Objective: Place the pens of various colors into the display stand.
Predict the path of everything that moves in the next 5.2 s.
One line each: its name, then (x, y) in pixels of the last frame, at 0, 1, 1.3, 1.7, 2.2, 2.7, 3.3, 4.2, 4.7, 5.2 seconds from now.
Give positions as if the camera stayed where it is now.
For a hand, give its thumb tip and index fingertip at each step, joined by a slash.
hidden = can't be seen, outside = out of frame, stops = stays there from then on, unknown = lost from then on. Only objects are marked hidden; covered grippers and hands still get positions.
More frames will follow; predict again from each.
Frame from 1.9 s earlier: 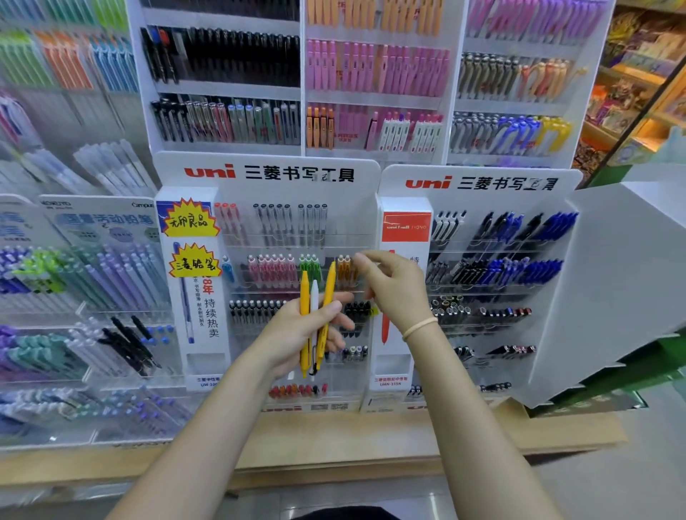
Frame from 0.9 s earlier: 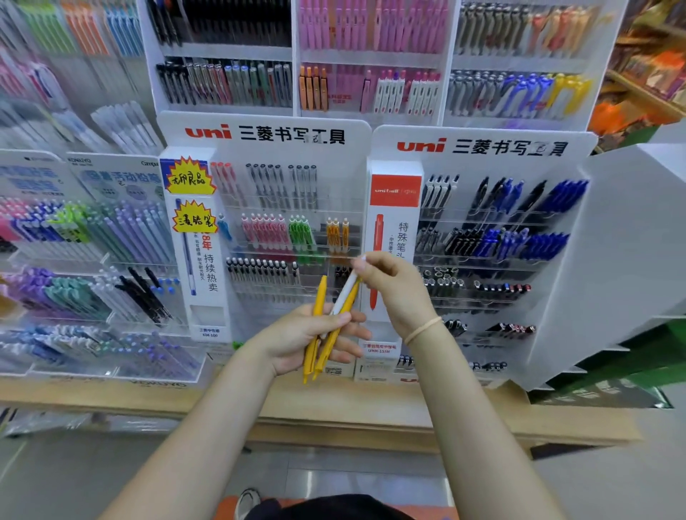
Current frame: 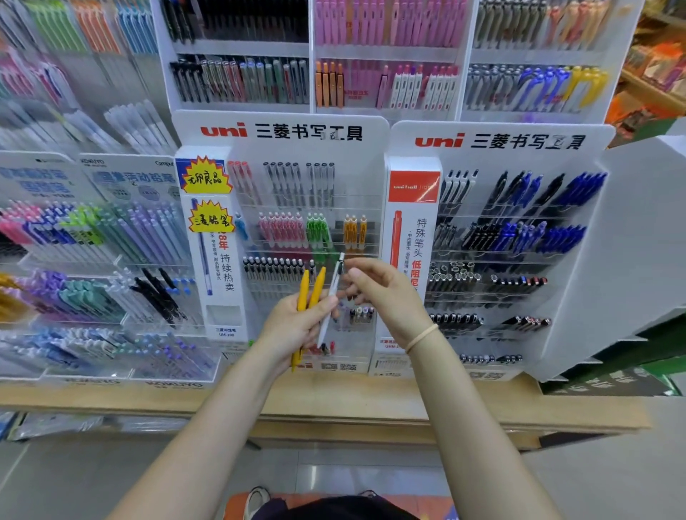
white pen with black clip: (331, 300) (318, 264) hidden hidden hidden hidden hidden hidden hidden hidden
yellow pen: (310, 311) (278, 292) (280, 287) (321, 279) (233, 302) outside outside outside hidden hidden
yellow pen: (299, 317) (267, 299) (267, 301) (277, 305) (199, 313) outside outside outside outside outside
left hand: (335, 296)/(337, 312) (287, 276)/(299, 277) (286, 279)/(301, 277) (301, 288)/(307, 285) (218, 286)/(223, 281) outside outside outside outside outside
right hand: (351, 274)/(346, 267) (318, 262)/(320, 259) (317, 263)/(323, 256) (342, 259)/(342, 264) (269, 308)/(274, 313) outside outside outside outside outside

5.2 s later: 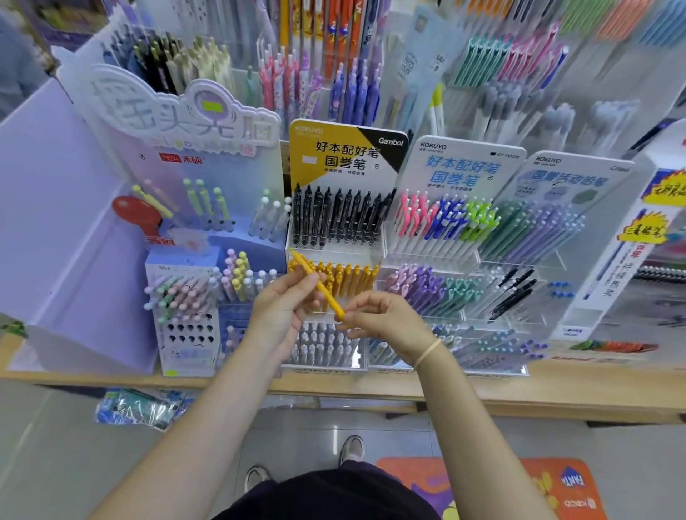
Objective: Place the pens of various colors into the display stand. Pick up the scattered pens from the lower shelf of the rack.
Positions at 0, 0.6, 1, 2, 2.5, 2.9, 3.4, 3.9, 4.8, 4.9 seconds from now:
yellow pen: (318, 286) (354, 285) (353, 286) hidden hidden hidden hidden hidden hidden hidden
bunch of assorted pens: hidden hidden hidden hidden hidden hidden (672, 417) (672, 417) (626, 396) (626, 397)
black pen: hidden hidden hidden hidden hidden hidden (586, 396) (586, 396) (606, 390) (606, 390)
left hand: (317, 279)/(318, 274) (330, 305)/(320, 269) (325, 314)/(316, 270) (325, 315)/(317, 271) (355, 320)/(351, 290) (615, 470)/(590, 440) (624, 457)/(605, 437) (576, 387)/(573, 356) (592, 377)/(602, 349) (591, 378)/(601, 349)
right hand: (347, 316)/(344, 311) (381, 268)/(376, 261) (369, 273)/(366, 267) (340, 282)/(342, 288) (398, 339)/(396, 348) (675, 499)/(662, 483) (641, 469)/(646, 465) (592, 399)/(619, 399) (587, 383)/(602, 369) (586, 384)/(603, 369)

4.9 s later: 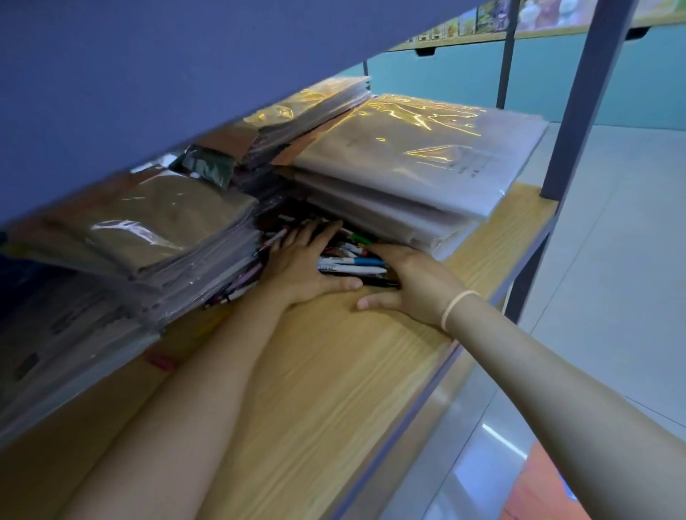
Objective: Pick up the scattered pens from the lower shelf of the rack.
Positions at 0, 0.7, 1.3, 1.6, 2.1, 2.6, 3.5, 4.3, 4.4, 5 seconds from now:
bunch of assorted pens: (327, 257) (327, 291) (322, 347) (320, 338) (309, 308) (292, 335) (282, 366) (261, 300) (273, 272) hidden
blue and white pen: (354, 261) (358, 276) (362, 296) (355, 278) (349, 259) (338, 265) (344, 285) (312, 238) (319, 218) (507, 128)
orange and white pen: hidden hidden (392, 289) (389, 285) (378, 269) (399, 270) (374, 289) (319, 238) (324, 218) (498, 148)
green and white pen: hidden hidden hidden hidden hidden hidden (339, 308) (313, 259) (320, 242) (480, 198)
black pen: (370, 282) (370, 292) (376, 316) (358, 316) (370, 325) stops
left hand: (360, 282)/(338, 219) (368, 299)/(337, 263) (376, 332)/(348, 304) (375, 321)/(349, 301) (354, 292)/(328, 283) (361, 306)/(323, 294) (367, 318)/(336, 309) (330, 265)/(309, 271) (338, 244)/(314, 252) (509, 196)/(471, 209)
right hand: (357, 305)/(363, 246) (367, 310)/(374, 260) (426, 301)/(415, 284) (420, 293)/(413, 279) (422, 270)/(394, 256) (439, 268)/(434, 264) (406, 279)/(400, 278) (405, 255)/(412, 259) (412, 248)/(413, 256) (535, 263)/(503, 270)

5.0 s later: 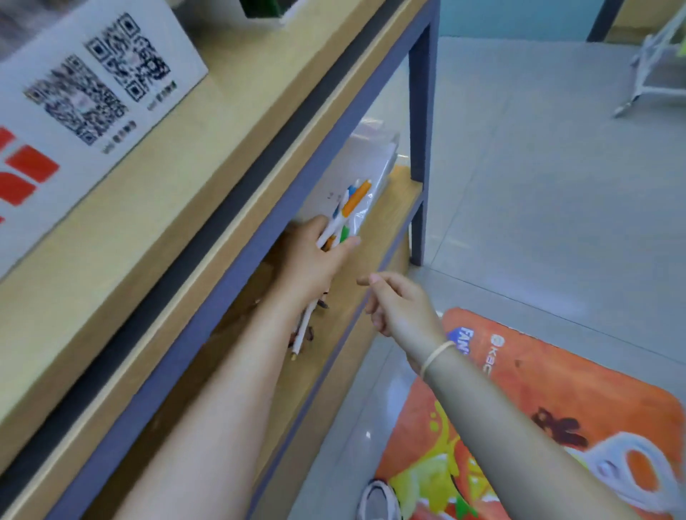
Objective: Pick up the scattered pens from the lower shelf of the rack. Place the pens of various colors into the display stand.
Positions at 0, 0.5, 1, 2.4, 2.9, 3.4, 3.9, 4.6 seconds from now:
bunch of assorted pens: (325, 257) (396, 407) hidden hidden hidden hidden hidden hidden
blue and white pen: (345, 204) (390, 286) outside hidden hidden hidden hidden hidden
orange and white pen: (342, 218) (376, 289) outside hidden hidden hidden hidden hidden
green and white pen: (341, 241) (405, 368) hidden hidden hidden hidden hidden hidden
left hand: (355, 239)/(337, 248) (427, 314)/(407, 335) unknown
right hand: (373, 277)/(357, 284) (470, 435)/(420, 454) unknown

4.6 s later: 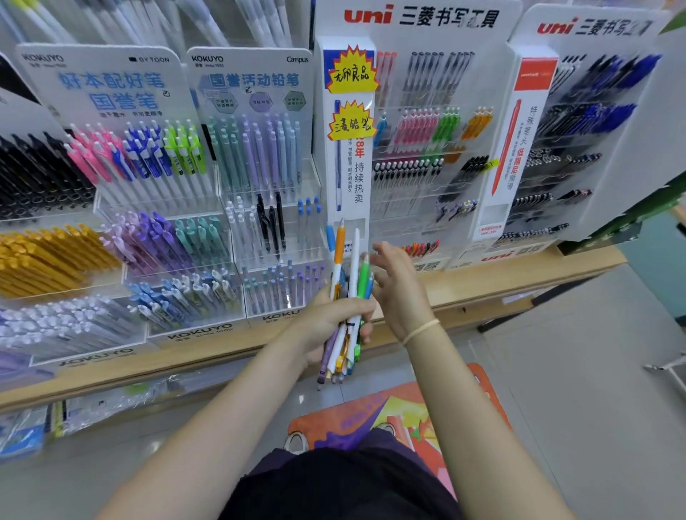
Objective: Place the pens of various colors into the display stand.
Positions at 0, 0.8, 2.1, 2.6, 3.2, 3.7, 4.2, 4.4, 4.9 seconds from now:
bunch of assorted pens: (345, 316) (324, 345) (303, 328) (320, 288) (420, 198) (433, 185) (390, 191) (378, 189) (377, 184)
blue and white pen: (333, 257) (341, 294) (328, 290) (377, 237) (448, 183) (453, 178) (428, 175) (431, 135) (417, 101)
orange and white pen: (337, 268) (323, 302) (319, 326) (332, 290) (432, 197) (443, 192) (405, 191) (393, 191) (392, 183)
green and white pen: (359, 300) (340, 334) (308, 306) (324, 263) (420, 175) (432, 164) (393, 168) (380, 165) (379, 161)
left hand: (376, 307)/(368, 298) (352, 346)/(346, 328) (325, 295)/(318, 297) (342, 265)/(335, 259) (434, 175)/(421, 177) (455, 159)/(434, 163) (410, 165)/(391, 160) (398, 161)/(376, 162) (394, 153)/(380, 153)
right hand: (378, 244)/(372, 248) (355, 244)/(342, 249) (317, 271)/(316, 281) (385, 217)/(374, 223) (450, 198)/(455, 195) (462, 142)/(450, 150) (426, 134)/(415, 138) (436, 107)/(435, 101) (424, 86)/(421, 72)

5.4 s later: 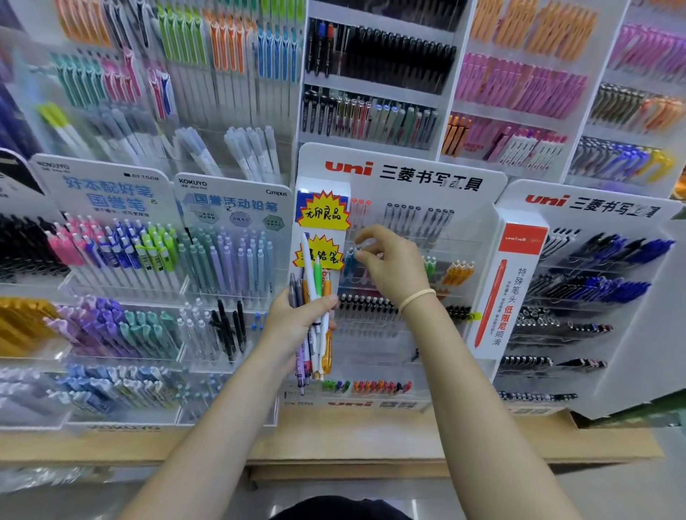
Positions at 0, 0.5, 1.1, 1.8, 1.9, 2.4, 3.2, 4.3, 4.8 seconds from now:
bunch of assorted pens: (311, 322) (311, 309) (300, 312) (330, 331) (361, 332) (435, 311) (436, 306) (429, 338) (395, 345)
orange and white pen: (326, 324) (327, 320) (370, 278) (363, 317) (393, 331) (507, 288) (472, 273) hidden hidden
green and white pen: (318, 297) (323, 288) (307, 291) (345, 309) (375, 321) (448, 301) (448, 295) (451, 330) (455, 278)
left hand: (335, 297)/(325, 292) (341, 291)/(335, 283) (322, 280)/(316, 278) (361, 311)/(350, 304) (392, 323)/(378, 310) (477, 295)/(442, 284) (466, 284)/(447, 280) (470, 320)/(455, 312) (428, 320)/(418, 319)
right hand: (359, 249)/(358, 242) (354, 245)/(354, 241) (408, 270)/(407, 278) (379, 313)/(372, 316) (406, 297)/(399, 293) (531, 256)/(528, 247) (476, 268)/(474, 258) (458, 285)/(459, 292) (496, 270)/(491, 279)

